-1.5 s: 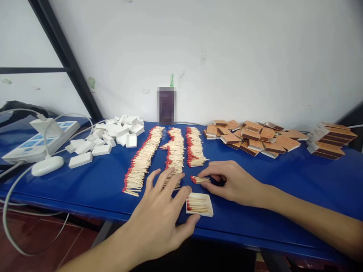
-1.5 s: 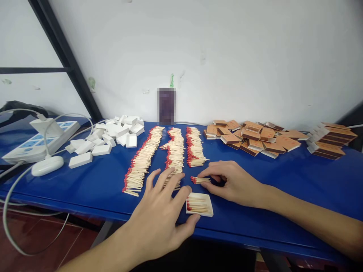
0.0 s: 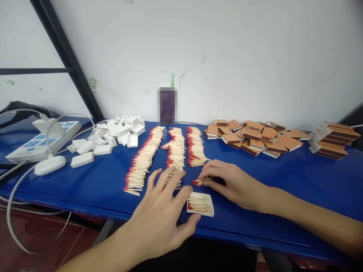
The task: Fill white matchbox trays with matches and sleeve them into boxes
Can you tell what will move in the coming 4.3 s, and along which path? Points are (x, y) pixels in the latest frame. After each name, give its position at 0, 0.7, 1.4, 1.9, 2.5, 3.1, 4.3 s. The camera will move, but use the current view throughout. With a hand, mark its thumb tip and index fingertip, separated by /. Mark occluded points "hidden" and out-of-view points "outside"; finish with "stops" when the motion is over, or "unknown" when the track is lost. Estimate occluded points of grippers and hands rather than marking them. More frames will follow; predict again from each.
white matchbox tray: (201, 204) (198, 202) (202, 199) (202, 199) (202, 200) (201, 201) (201, 196)
small bunch of red-tipped matches: (201, 182) (202, 182) (203, 180) (205, 179) (203, 195) (200, 200) hidden
left hand: (196, 210)/(192, 194) (190, 209)/(191, 190) (191, 208)/(192, 192) (191, 207)/(192, 192) (192, 207)/(193, 193) (194, 207)/(194, 195) (189, 205)/(195, 189)
right hand: (203, 182)/(199, 186) (205, 180)/(198, 183) (206, 180)/(199, 182) (206, 179)/(201, 183) (205, 196)/(196, 201) (200, 202)/(195, 207) (205, 181)/(208, 185)

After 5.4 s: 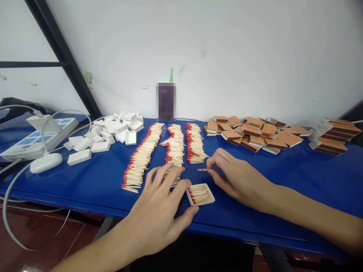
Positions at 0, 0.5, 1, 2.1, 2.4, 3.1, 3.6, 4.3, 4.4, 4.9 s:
single red-tipped match: (204, 170) (199, 193) hidden hidden hidden hidden hidden hidden hidden hidden
right hand: (211, 171)/(211, 175) (206, 195)/(208, 199) (212, 170)/(209, 174) (206, 168)/(196, 165) (206, 170)/(196, 167) (205, 168)/(203, 172) (206, 169)/(205, 175) (205, 170)/(201, 174) (205, 168)/(200, 170) (205, 166)/(198, 167)

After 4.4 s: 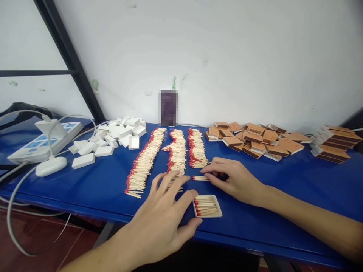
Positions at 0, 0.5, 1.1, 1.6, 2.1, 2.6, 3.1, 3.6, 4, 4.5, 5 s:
right hand: (207, 174)/(202, 176) (208, 171)/(201, 173) (208, 175)/(199, 176) (206, 176)/(201, 179) (205, 178)/(199, 178) (203, 181)/(199, 181) (204, 182)/(200, 182) (207, 185)/(202, 187) (204, 182)/(198, 180) (205, 184)/(201, 184) (206, 177)/(198, 174)

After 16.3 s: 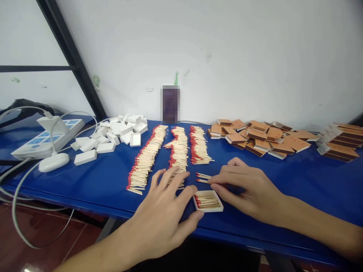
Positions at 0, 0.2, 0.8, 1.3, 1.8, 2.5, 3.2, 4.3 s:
a few red-tipped matches: (204, 178) (204, 178) (204, 179) (205, 180) (204, 182) (205, 184) (206, 181) (203, 199)
right hand: (215, 184)/(210, 189) (212, 177)/(209, 176) (205, 179)/(202, 182) (206, 179)/(207, 182) (206, 180)/(205, 184) (210, 183)/(205, 188) (212, 180)/(208, 184) (215, 207)/(207, 212)

